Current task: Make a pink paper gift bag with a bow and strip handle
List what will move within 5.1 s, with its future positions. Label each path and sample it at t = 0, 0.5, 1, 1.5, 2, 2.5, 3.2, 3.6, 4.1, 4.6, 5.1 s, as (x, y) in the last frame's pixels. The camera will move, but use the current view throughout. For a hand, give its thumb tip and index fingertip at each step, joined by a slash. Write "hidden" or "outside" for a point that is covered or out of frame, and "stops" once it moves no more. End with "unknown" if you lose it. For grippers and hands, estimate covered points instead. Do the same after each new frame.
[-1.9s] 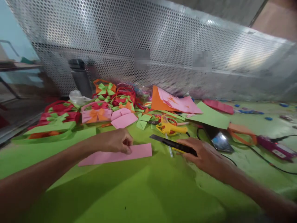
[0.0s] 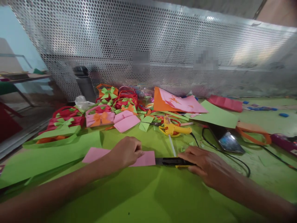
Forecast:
black and yellow utility knife: (176, 162) (176, 161) (176, 162) (178, 165) (177, 166) (174, 166) (169, 158) (165, 148) (166, 149) (166, 154) (163, 156)
pink paper strip: (120, 157) (123, 160) (122, 160) (122, 161) (122, 160) (122, 160) (120, 159) (118, 165) stops
left hand: (145, 152)/(136, 158) (145, 150)/(146, 152) (147, 157)/(152, 154) (148, 157)/(148, 159) (147, 157)/(146, 159) (147, 157)/(145, 160) (145, 151)/(147, 151) (142, 145)/(148, 142) (141, 144)/(146, 143) (142, 145)/(146, 145) (142, 146)/(146, 147)
right hand: (191, 166)/(177, 160) (189, 164)/(176, 157) (190, 166)/(177, 159) (194, 171)/(180, 162) (192, 173)/(178, 164) (188, 171)/(175, 164) (181, 162)/(170, 157) (176, 151)/(166, 147) (176, 151)/(168, 152) (179, 157)/(167, 153) (175, 158)/(165, 154)

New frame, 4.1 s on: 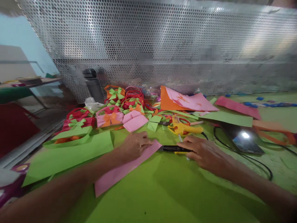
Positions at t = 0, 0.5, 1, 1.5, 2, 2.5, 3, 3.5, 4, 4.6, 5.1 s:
black and yellow utility knife: (176, 149) (177, 153) (174, 156) (169, 157) (165, 160) (159, 164) (161, 166) (165, 163) (165, 164) (159, 168) (150, 177)
pink paper strip: (131, 164) (130, 166) (129, 166) (129, 167) (129, 167) (128, 167) (133, 167) (135, 169) (133, 169) stops
left hand: (152, 143)/(155, 142) (153, 145)/(156, 145) (152, 145)/(156, 146) (151, 146)/(156, 148) (150, 146)/(157, 146) (151, 146)/(156, 148) (152, 143)/(156, 143) (140, 162)/(150, 154) (128, 172)/(146, 161) (128, 178)/(146, 161) (127, 177)/(145, 163)
right hand: (188, 151)/(179, 151) (191, 157)/(178, 152) (187, 158)/(176, 154) (181, 160)/(170, 155) (178, 162)/(168, 158) (173, 167)/(162, 163) (174, 168)/(162, 163) (178, 164)/(166, 159) (178, 163)/(165, 160) (172, 169)/(160, 164) (165, 178)/(152, 174)

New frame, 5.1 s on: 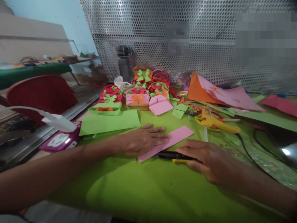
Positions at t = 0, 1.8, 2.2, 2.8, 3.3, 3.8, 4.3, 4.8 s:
black and yellow utility knife: (174, 156) (230, 107) (222, 106) (230, 115) stops
pink paper strip: (165, 143) (175, 149) (175, 149) (170, 138) (167, 115) (169, 109) (168, 113) (166, 114)
left hand: (154, 150)/(169, 143) (213, 11)/(212, 21) outside (169, 121)/(169, 125) (163, 134)/(171, 120) (161, 128)/(166, 119) (162, 130)/(163, 124) (165, 130)/(163, 126)
right hand: (190, 161)/(176, 155) (229, 115)/(221, 107) (221, 109)/(222, 104) (186, 137)/(181, 128) (186, 126)/(186, 126) (189, 117)/(188, 116) (194, 126)/(189, 127) (193, 127)/(187, 128)

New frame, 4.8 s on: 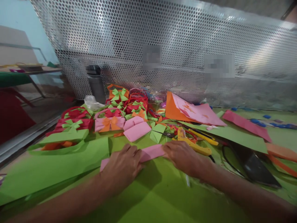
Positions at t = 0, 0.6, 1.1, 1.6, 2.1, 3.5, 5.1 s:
pink paper strip: (135, 157) (133, 156) (133, 156) (134, 156) (134, 158) (137, 199) (131, 195)
left hand: (142, 163)/(141, 156) (142, 162)/(140, 156) (143, 160)/(141, 155) (143, 161)/(141, 154) (144, 160)/(144, 154) (131, 185)/(134, 184) (140, 192)/(138, 207)
right hand: (171, 153)/(165, 155) (171, 154)/(167, 156) (170, 153)/(166, 155) (170, 149)/(163, 146) (170, 148)/(165, 149) (184, 178)/(176, 181) (171, 191)/(176, 203)

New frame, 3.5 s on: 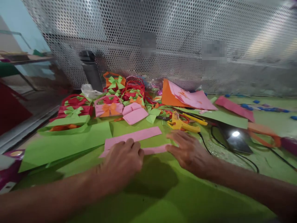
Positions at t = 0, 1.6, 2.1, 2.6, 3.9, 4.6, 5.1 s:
pink paper strip: (135, 152) (129, 164) (128, 162) stops
left hand: (132, 155)/(134, 155) (139, 160)/(138, 170) (138, 159)/(136, 169) (138, 158)/(136, 167) (142, 165)/(150, 161) (137, 163)/(142, 165) (135, 163)/(140, 167)
right hand: (175, 148)/(169, 151) (164, 158)/(168, 166) (163, 155)/(168, 164) (163, 154)/(168, 164) (173, 159)/(166, 158) (169, 168)/(149, 163) (179, 166)/(166, 162)

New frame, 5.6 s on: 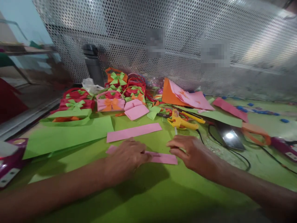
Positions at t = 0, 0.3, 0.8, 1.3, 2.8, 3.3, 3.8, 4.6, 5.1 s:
pink paper strip: (142, 155) (141, 155) (139, 155) (137, 154) (136, 153) (135, 153) (140, 154) (136, 156) (132, 157)
left hand: (141, 157)/(155, 157) (145, 156)/(156, 157) (137, 155)/(135, 160) (131, 152)/(127, 158) (132, 154)/(141, 156) (129, 153)/(135, 162) (128, 151)/(136, 161) (135, 154)/(138, 158) (125, 156)/(122, 163)
right hand: (173, 149)/(168, 151) (164, 157)/(163, 157) (161, 158)/(167, 162) (166, 156)/(168, 162) (165, 163)/(146, 156) (160, 164)/(150, 161) (191, 164)/(172, 161) (153, 157)/(154, 161) (151, 157)/(152, 161)

